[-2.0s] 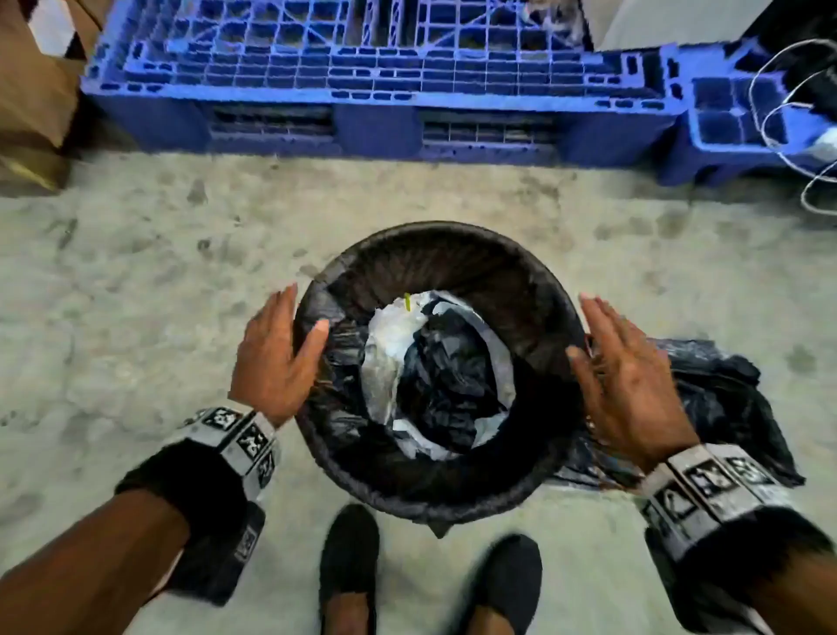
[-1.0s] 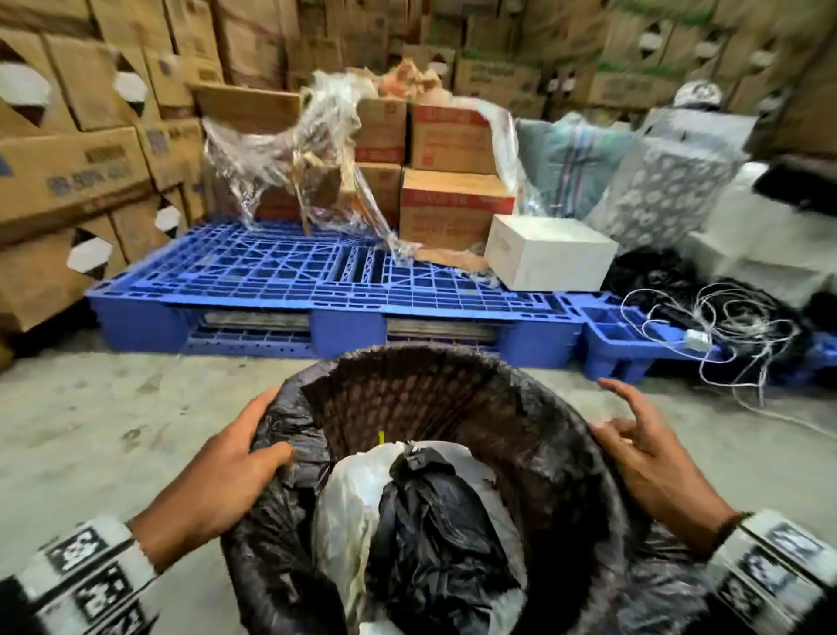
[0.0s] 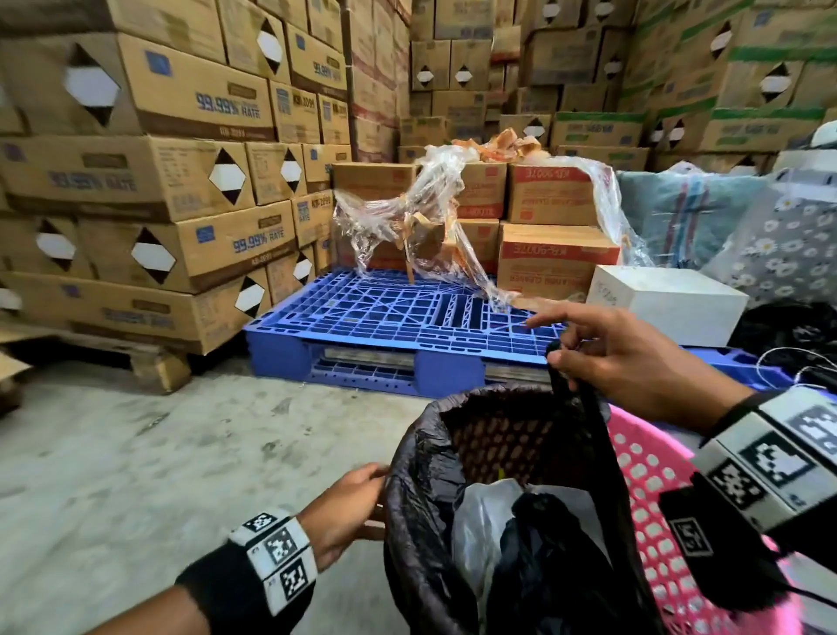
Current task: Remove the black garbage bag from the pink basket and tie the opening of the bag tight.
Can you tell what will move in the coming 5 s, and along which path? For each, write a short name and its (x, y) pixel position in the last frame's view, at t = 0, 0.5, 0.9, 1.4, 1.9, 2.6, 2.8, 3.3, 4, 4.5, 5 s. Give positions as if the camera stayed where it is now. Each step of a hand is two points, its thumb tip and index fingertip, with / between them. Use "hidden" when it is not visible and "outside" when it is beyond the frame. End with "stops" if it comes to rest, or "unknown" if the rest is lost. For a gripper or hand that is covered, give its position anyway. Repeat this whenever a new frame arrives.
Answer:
filled black garbage bag: (517, 524) (504, 517) (572, 490) (591, 502) (580, 505) (586, 497) (573, 509) (568, 526) (566, 527) (573, 527) (590, 496)
left hand: (402, 477)/(415, 477) (373, 379)/(371, 356) (543, 355)/(543, 329) (590, 455)/(546, 396) (510, 381)/(505, 379) (552, 382)/(546, 381) (536, 375)/(507, 376) (496, 400)/(486, 405) (504, 380)/(477, 374) (497, 396)/(461, 418) (608, 350)/(600, 384)
right hand: (543, 350)/(519, 324) (558, 346)/(534, 310) (547, 385)/(523, 334) (594, 355)/(579, 348) (564, 424)/(540, 358) (610, 377)/(611, 389) (639, 410)/(644, 415) (667, 405)/(693, 407) (671, 405)/(698, 393) (682, 387)/(671, 375) (612, 361)/(616, 353)

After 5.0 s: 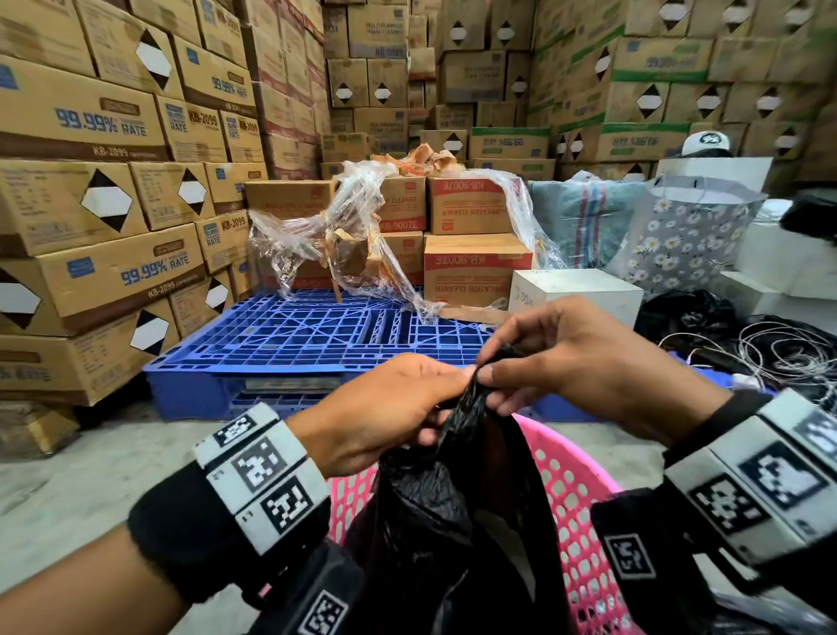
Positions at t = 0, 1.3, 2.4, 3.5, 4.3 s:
filled black garbage bag: (451, 537) (432, 541) (435, 566) (444, 625) (451, 603)
left hand: (480, 367)/(470, 406) (451, 429)/(442, 413) (430, 400)/(443, 410) (374, 450)/(357, 474) (461, 449)/(458, 470)
right hand: (481, 380)/(482, 372) (458, 427)/(458, 434) (474, 422)/(468, 420) (596, 429)/(592, 445) (477, 432)/(442, 412)

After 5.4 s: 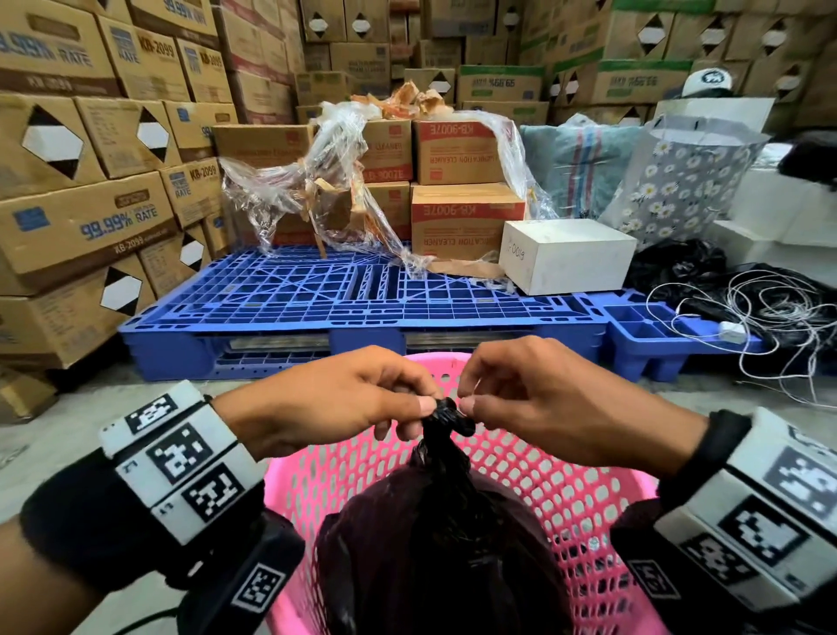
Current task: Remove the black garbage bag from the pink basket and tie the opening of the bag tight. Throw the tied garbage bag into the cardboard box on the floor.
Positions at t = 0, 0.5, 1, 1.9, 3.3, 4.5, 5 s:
filled black garbage bag: (442, 550) (446, 562) (447, 572) (446, 522) hidden hidden hidden
left hand: (434, 405)/(435, 430) (430, 433)/(430, 441) (352, 458)/(359, 481) (426, 409)/(438, 415) unknown
right hand: (453, 400)/(462, 407) (495, 435)/(494, 442) (592, 461)/(586, 482) (562, 463)/(532, 376) unknown

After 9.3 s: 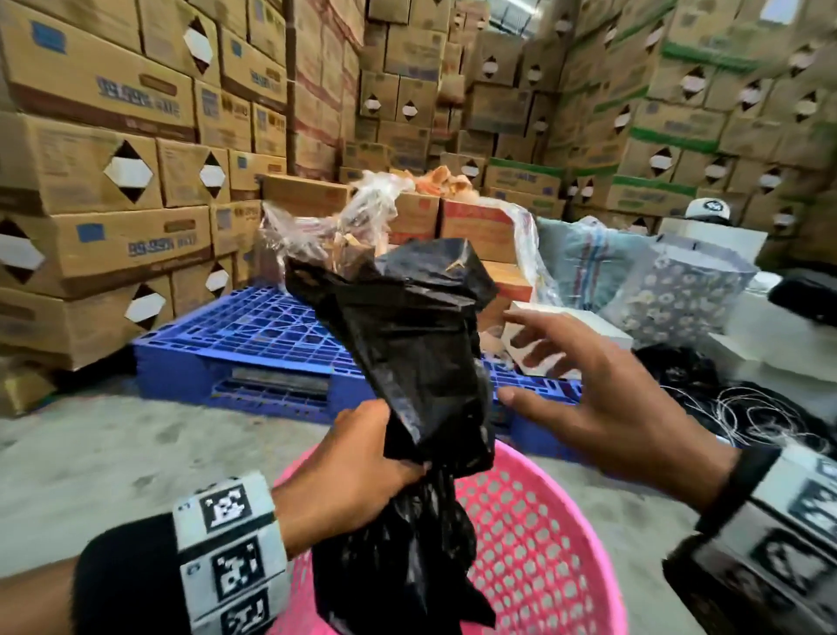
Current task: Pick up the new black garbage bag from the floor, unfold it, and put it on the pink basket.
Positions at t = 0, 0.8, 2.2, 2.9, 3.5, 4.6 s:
new black garbage bag: (412, 432) (455, 544) outside outside (447, 574) (430, 629)
left hand: (435, 460)/(430, 419) (421, 500)/(418, 485) outside (272, 523)/(250, 543) (310, 473)/(299, 467) outside/(216, 631)
right hand: (505, 394)/(490, 323) (492, 498)/(493, 498) (617, 626)/outside (604, 543)/(624, 544) (534, 508)/(536, 486) outside

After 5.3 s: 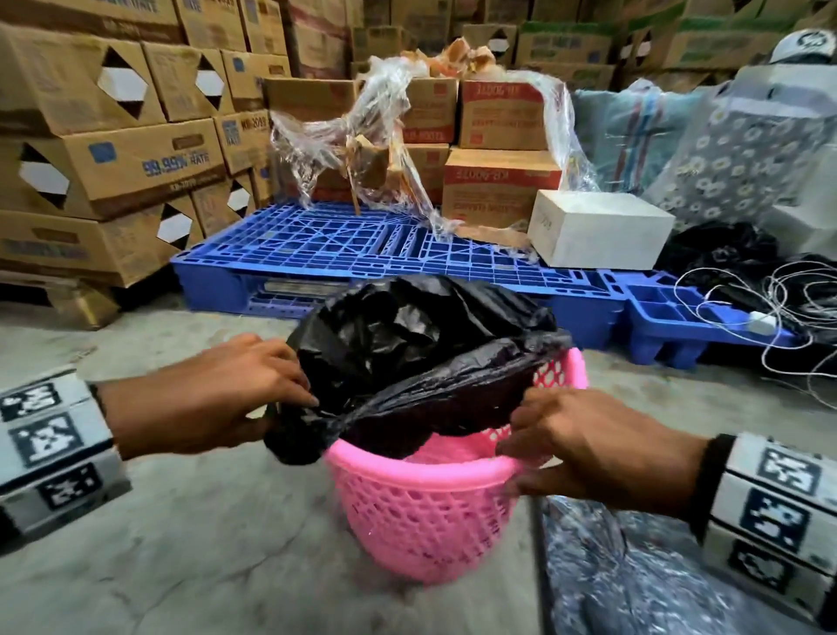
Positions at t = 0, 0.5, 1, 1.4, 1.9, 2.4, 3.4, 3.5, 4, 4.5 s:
new black garbage bag: (418, 367) (482, 364) (489, 382) (474, 385) (481, 385) (462, 419) (459, 413) (454, 414) (453, 419) (448, 425)
pink plastic basket: (438, 465) (477, 461) (484, 478) (477, 479) (477, 479) (468, 516) hidden hidden hidden (433, 527)
left hand: (251, 463)/(311, 435) (410, 467)/(432, 392) (408, 475)/(403, 466) (361, 532)/(357, 529) (402, 507)/(412, 509) (389, 527)/(345, 501) (345, 396)/(336, 436) (342, 397)/(333, 437) (339, 395)/(333, 438) (333, 382)/(355, 388)
right hand: (500, 497)/(516, 478) (570, 466)/(540, 376) (579, 484)/(593, 477) (582, 500)/(578, 495) (602, 491)/(590, 449) (580, 509)/(586, 493) (394, 508)/(336, 449) (391, 503)/(347, 454) (394, 494)/(394, 458) (574, 445)/(529, 360)

